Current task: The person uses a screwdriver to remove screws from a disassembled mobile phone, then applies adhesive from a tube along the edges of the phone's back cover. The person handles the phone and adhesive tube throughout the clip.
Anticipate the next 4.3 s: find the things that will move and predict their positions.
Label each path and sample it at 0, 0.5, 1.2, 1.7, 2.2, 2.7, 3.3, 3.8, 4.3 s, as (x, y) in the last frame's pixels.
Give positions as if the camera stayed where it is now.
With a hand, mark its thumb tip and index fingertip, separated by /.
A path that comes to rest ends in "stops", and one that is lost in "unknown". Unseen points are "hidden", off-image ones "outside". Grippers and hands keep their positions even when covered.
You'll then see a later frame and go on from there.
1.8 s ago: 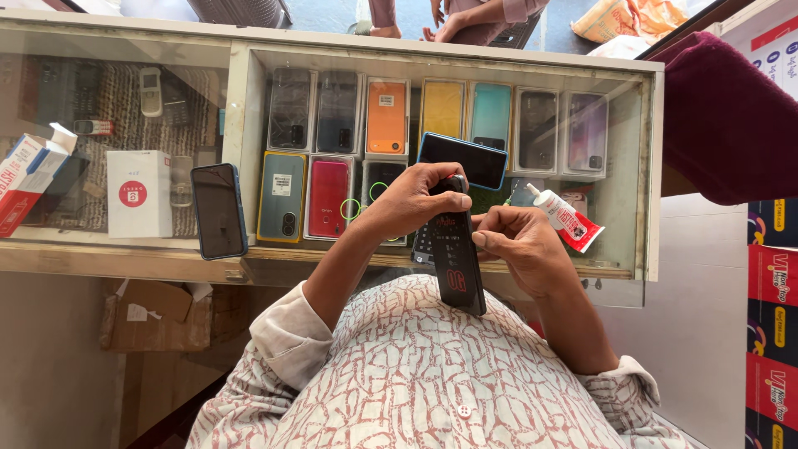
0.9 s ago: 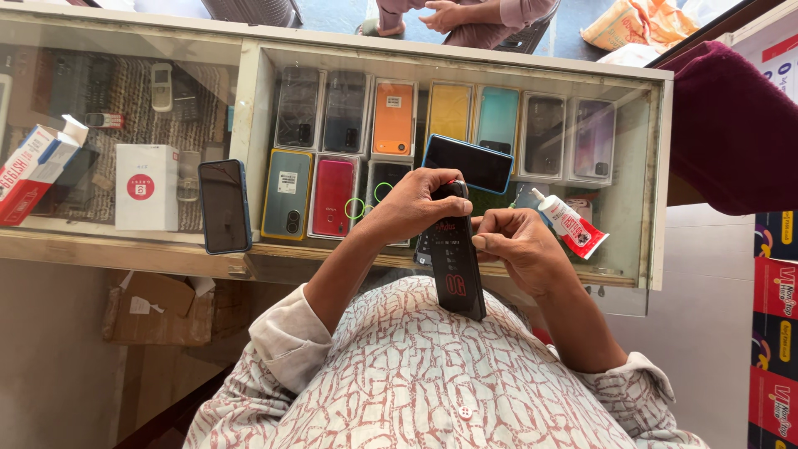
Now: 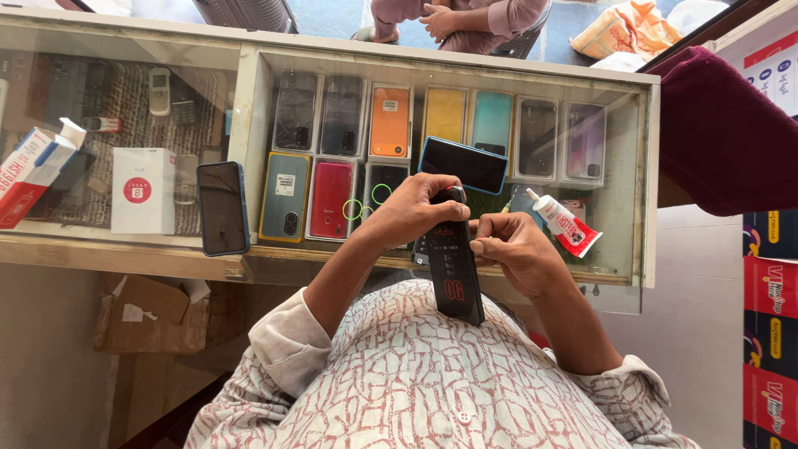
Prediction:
phone with red-printed screen film: (453, 258) (455, 258) (451, 254) (459, 256) (453, 244) (451, 221) (460, 206) (443, 201) (423, 199)
left hand: (464, 210)/(451, 214) (467, 211)/(454, 216) (462, 207)/(449, 212) (475, 210)/(462, 213) (462, 196)/(451, 204) (441, 148)/(450, 160) (424, 195)/(443, 206) (407, 192)/(427, 207) (386, 192)/(408, 193)
right hand: (477, 241)/(487, 248) (478, 242)/(489, 249) (473, 240)/(485, 245) (483, 243)/(492, 251) (488, 222)/(469, 215) (488, 213)/(434, 207) (502, 201)/(438, 208) (491, 197)/(441, 193) (443, 235)/(437, 214)

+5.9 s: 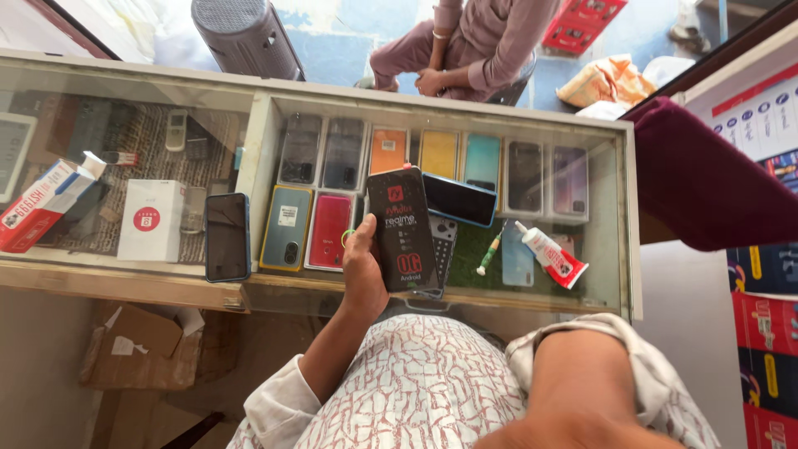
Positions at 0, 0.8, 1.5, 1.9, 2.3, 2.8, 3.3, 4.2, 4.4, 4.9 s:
phone with red-printed screen film: (403, 229) (399, 223) (376, 216) (365, 216) (367, 225) (370, 240) (384, 225) (377, 224) stops
gray dotted phone back panel: (440, 249) (440, 249) (440, 249) (429, 245) (431, 251) (434, 263) (468, 260) (450, 254) (447, 254) (448, 262)
left hand: (367, 217)/(391, 213) (369, 211)/(394, 206) (353, 207)/(374, 202) (346, 215)/(358, 201) (348, 220)/(367, 211) (385, 239)/(379, 220) (403, 253)/(362, 199) (399, 236)/(358, 201) (418, 231)/(417, 221) (448, 251)/(450, 246)

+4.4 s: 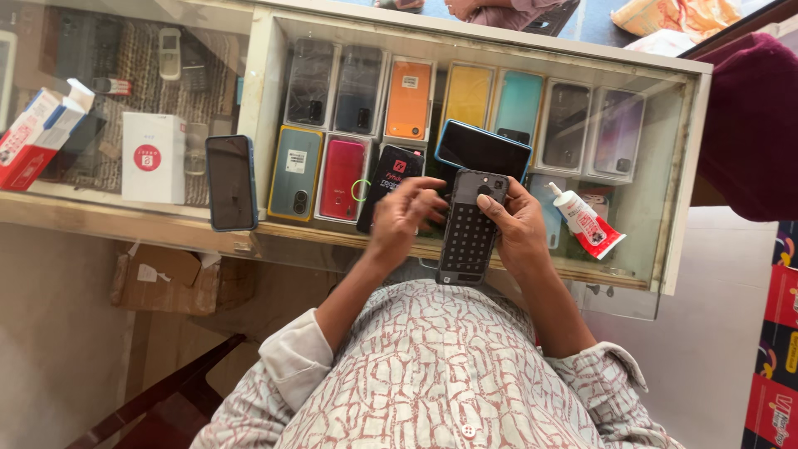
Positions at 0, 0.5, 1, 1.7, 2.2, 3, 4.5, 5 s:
left hand: (440, 196)/(440, 182) (472, 222)/(475, 216) (471, 215)/(473, 211) (473, 221)/(472, 208) (470, 219)/(471, 211) (462, 219)/(465, 211) (467, 220)/(468, 212) (456, 216)/(465, 221)
right hand: (482, 198)/(482, 186) (507, 191)/(493, 200) (518, 190)/(497, 200) (496, 196)/(497, 190) (498, 197)/(494, 195) (518, 192)/(535, 180) (505, 210)/(494, 214) (499, 213)/(487, 206)

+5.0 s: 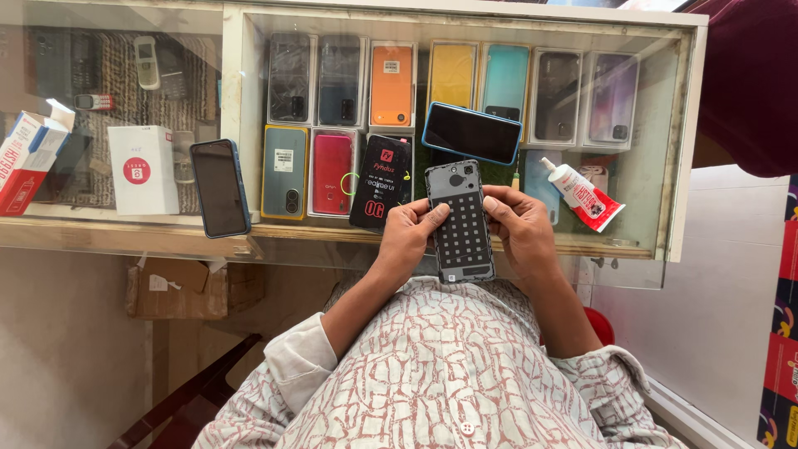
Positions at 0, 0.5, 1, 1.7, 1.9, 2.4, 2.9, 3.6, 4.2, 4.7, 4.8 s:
gray dotted phone back panel: (460, 222) (461, 233) (416, 217) (450, 206) (446, 206) (460, 204) (452, 207) (434, 213) stops
smartphone in bright blue case: (471, 132) (471, 132) (471, 132) (469, 136) (466, 131) (469, 109) (464, 113) stops
red and white adhesive tube: (585, 197) (585, 197) (585, 197) (585, 197) (585, 197) (585, 197) (572, 201) (489, 242) (481, 215) (454, 214) (453, 219)
left hand: (446, 207)/(456, 210) (438, 197)/(457, 208) (416, 203)/(412, 182) (453, 219)/(432, 163) (455, 225)/(437, 164) (460, 221)/(451, 156) (470, 215)/(446, 158) (486, 225)/(488, 211) (474, 228)/(483, 197) (465, 184)/(471, 177) (461, 185)/(468, 179)
right hand: (489, 200)/(477, 193) (491, 198)/(484, 198) (526, 186)/(524, 183) (458, 161)/(466, 91) (458, 154)/(469, 78) (478, 128)/(507, 68) (546, 222)/(589, 174) (487, 258)/(497, 207) (517, 195)/(515, 164) (497, 177)/(483, 166) (487, 182)/(475, 173)

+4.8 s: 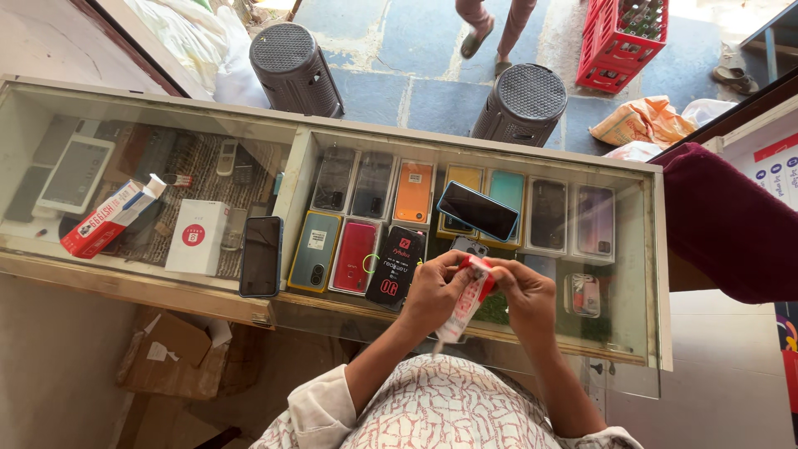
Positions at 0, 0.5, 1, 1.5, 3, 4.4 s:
red and white adhesive tube: (465, 299) (466, 316) (457, 314) (453, 322) (433, 327) (430, 317)
left hand: (474, 268)/(480, 265) (469, 271)/(481, 273) (461, 270)/(476, 277) (467, 286)/(472, 271) (451, 292)/(447, 306) (441, 288)/(446, 292)
right hand: (496, 269)/(486, 262) (479, 274)/(483, 271) (474, 288)/(474, 278) (475, 299)/(476, 291) (451, 306)/(461, 307) (448, 294)/(450, 286)

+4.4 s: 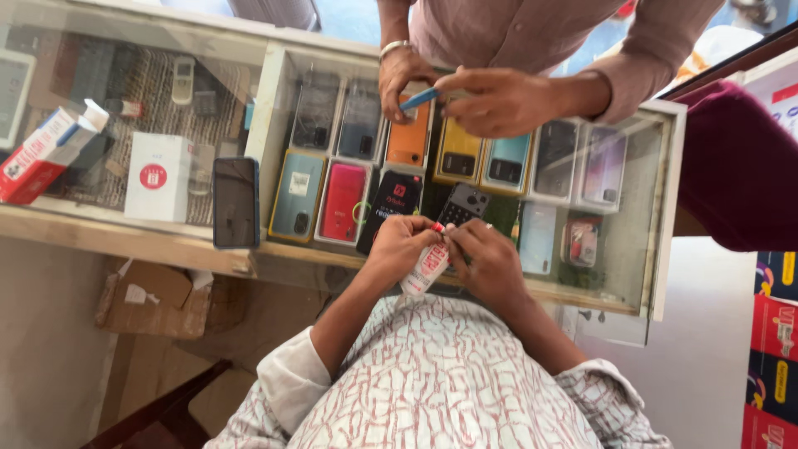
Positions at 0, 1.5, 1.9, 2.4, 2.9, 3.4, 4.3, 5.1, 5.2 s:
red and white adhesive tube: (428, 264) (428, 248) (453, 277) (464, 277) (485, 249) (485, 230) stops
left hand: (438, 234)/(443, 238) (449, 216)/(453, 218) (465, 245)/(468, 238) (475, 250)/(482, 241) (428, 229)/(431, 223) (390, 239)/(370, 187) (387, 210)/(382, 190) (406, 219)/(379, 186) (404, 221)/(380, 185)
right hand: (447, 242)/(449, 234) (443, 210)/(414, 230) (464, 242)/(442, 263) (479, 245)/(455, 268) (512, 227)/(474, 231) (514, 208)/(477, 211) (521, 215)/(490, 215) stops

